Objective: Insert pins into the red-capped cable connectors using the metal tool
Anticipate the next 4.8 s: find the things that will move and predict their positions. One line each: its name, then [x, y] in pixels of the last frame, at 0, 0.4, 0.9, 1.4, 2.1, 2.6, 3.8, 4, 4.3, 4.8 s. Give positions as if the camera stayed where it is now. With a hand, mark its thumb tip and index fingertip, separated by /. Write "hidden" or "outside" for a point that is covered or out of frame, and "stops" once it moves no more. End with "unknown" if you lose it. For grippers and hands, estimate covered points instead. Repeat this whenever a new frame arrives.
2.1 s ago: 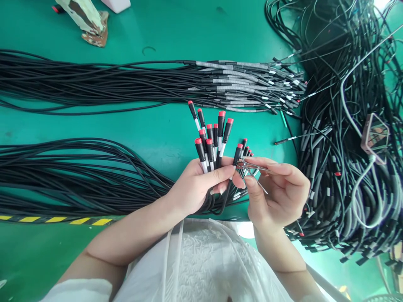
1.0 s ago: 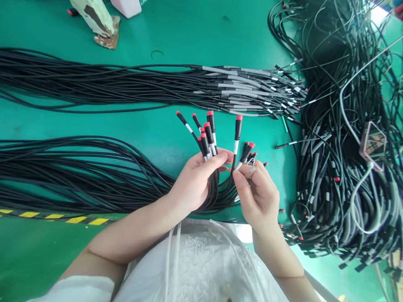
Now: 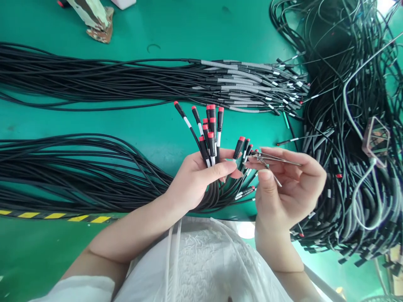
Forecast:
metal nail clipper tool: [266, 161] [253, 166] [253, 166] [254, 168] [261, 167] [247, 171] [259, 167] [257, 165] [260, 167] [255, 169]
left hand: [240, 161]/[240, 156] [242, 163]/[238, 156] [240, 163]/[240, 160] [240, 163]/[241, 178] [236, 157]/[245, 155] [238, 158]/[237, 155] [245, 169]/[241, 161] [245, 168]/[241, 161] stops
right hand: [260, 170]/[289, 150] [245, 176]/[274, 165] [247, 173]/[268, 165] [243, 177]/[270, 165] [243, 172]/[240, 172] [234, 184]/[240, 195] [249, 173]/[274, 164] [249, 172]/[274, 163] [250, 173]/[277, 165] [246, 174]/[270, 167]

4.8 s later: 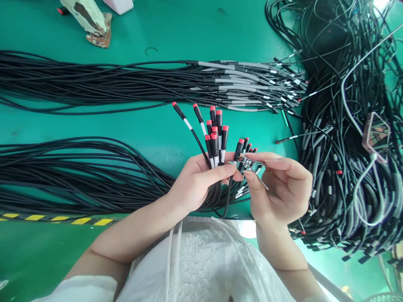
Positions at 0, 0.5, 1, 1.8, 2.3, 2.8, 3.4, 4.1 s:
metal nail clipper tool: [253, 166] [259, 160] [245, 169] [253, 165] [249, 162] [256, 164] [250, 164] [243, 163]
left hand: [241, 163]/[240, 159] [239, 158]/[241, 159] [234, 152]/[245, 155] [237, 158]/[233, 155] [237, 160]/[232, 155] [237, 156]/[234, 161] [237, 156]/[236, 161] [237, 156]/[238, 154]
right hand: [244, 172]/[267, 164] [252, 166]/[277, 155] [230, 172]/[229, 179] [246, 176]/[275, 161] [241, 172]/[256, 162] [248, 174]/[281, 160] [243, 172]/[265, 163] [231, 171]/[230, 180]

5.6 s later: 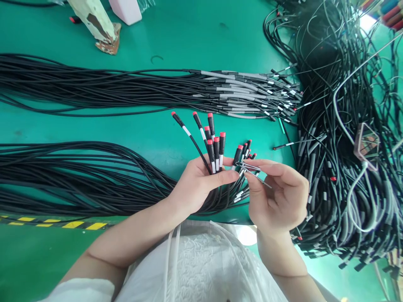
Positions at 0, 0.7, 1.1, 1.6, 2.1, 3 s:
bunch of black cables with red-capped connectors: [214, 157] [217, 157] [221, 151] [244, 153] [249, 122] [226, 118]
metal nail clipper tool: [250, 169] [252, 168] [262, 159] [287, 133] [301, 108] [277, 130]
left hand: [242, 171]/[235, 163] [239, 167]/[239, 175] [239, 162]/[239, 163] [272, 167]/[255, 167] [283, 144]/[266, 140] [262, 134]/[250, 131]
right hand: [244, 176]/[262, 167] [242, 179]/[269, 166] [256, 168]/[275, 153] [280, 133]/[270, 154] [306, 104]/[265, 131] [266, 144]/[299, 124]

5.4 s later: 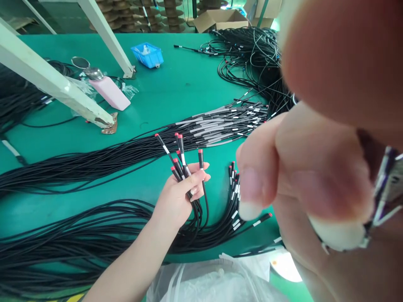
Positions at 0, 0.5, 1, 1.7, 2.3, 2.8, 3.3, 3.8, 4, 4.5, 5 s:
bunch of black cables with red-capped connectors: hidden hidden [181, 172] [190, 173] [190, 175] [190, 176] [185, 173] [183, 175] [185, 175] [183, 174] [191, 172]
metal nail clipper tool: hidden hidden [256, 152] [234, 167] [224, 173] [214, 182] [224, 162] [215, 172] [216, 174] [212, 173] [229, 165]

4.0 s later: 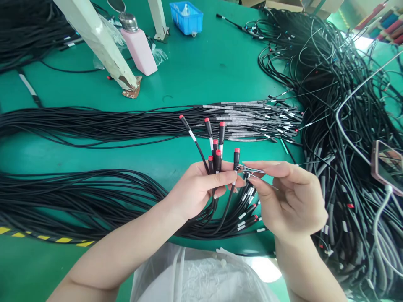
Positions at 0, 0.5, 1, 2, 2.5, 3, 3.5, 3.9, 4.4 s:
bunch of black cables with red-capped connectors: [216, 164] [214, 161] [220, 161] [211, 163] [211, 164] [213, 164] [213, 164] [216, 163] [224, 167]
metal nail clipper tool: [253, 172] [251, 170] [271, 166] [261, 171] [253, 173] [257, 172] [254, 174] [263, 169] [263, 163]
left hand: [244, 172]/[240, 174] [246, 171]/[235, 170] [240, 167]/[239, 166] [242, 176]/[240, 168] [242, 175]/[241, 168] [244, 172]/[239, 172] [248, 174]/[241, 172] [241, 165]/[242, 167] [249, 181]/[242, 176]
right hand: [250, 180]/[264, 170] [244, 186]/[270, 173] [263, 170]/[271, 159] [255, 181]/[286, 167] [244, 183]/[267, 171] [247, 184]/[279, 169] [243, 185]/[272, 170] [251, 178]/[284, 161] [259, 169]/[272, 148]

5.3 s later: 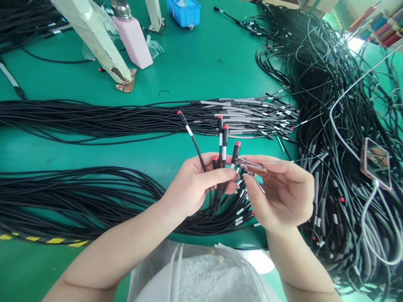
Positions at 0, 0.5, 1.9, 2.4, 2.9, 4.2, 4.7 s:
metal nail clipper tool: [250, 168] [255, 167] hidden hidden [326, 178] [260, 170] [252, 172]
left hand: [243, 169]/[234, 163] [241, 165]/[234, 164] [240, 166]/[239, 162] [240, 158]/[242, 157] [245, 168]/[240, 159] [245, 172]/[237, 166] [247, 175]/[233, 168]

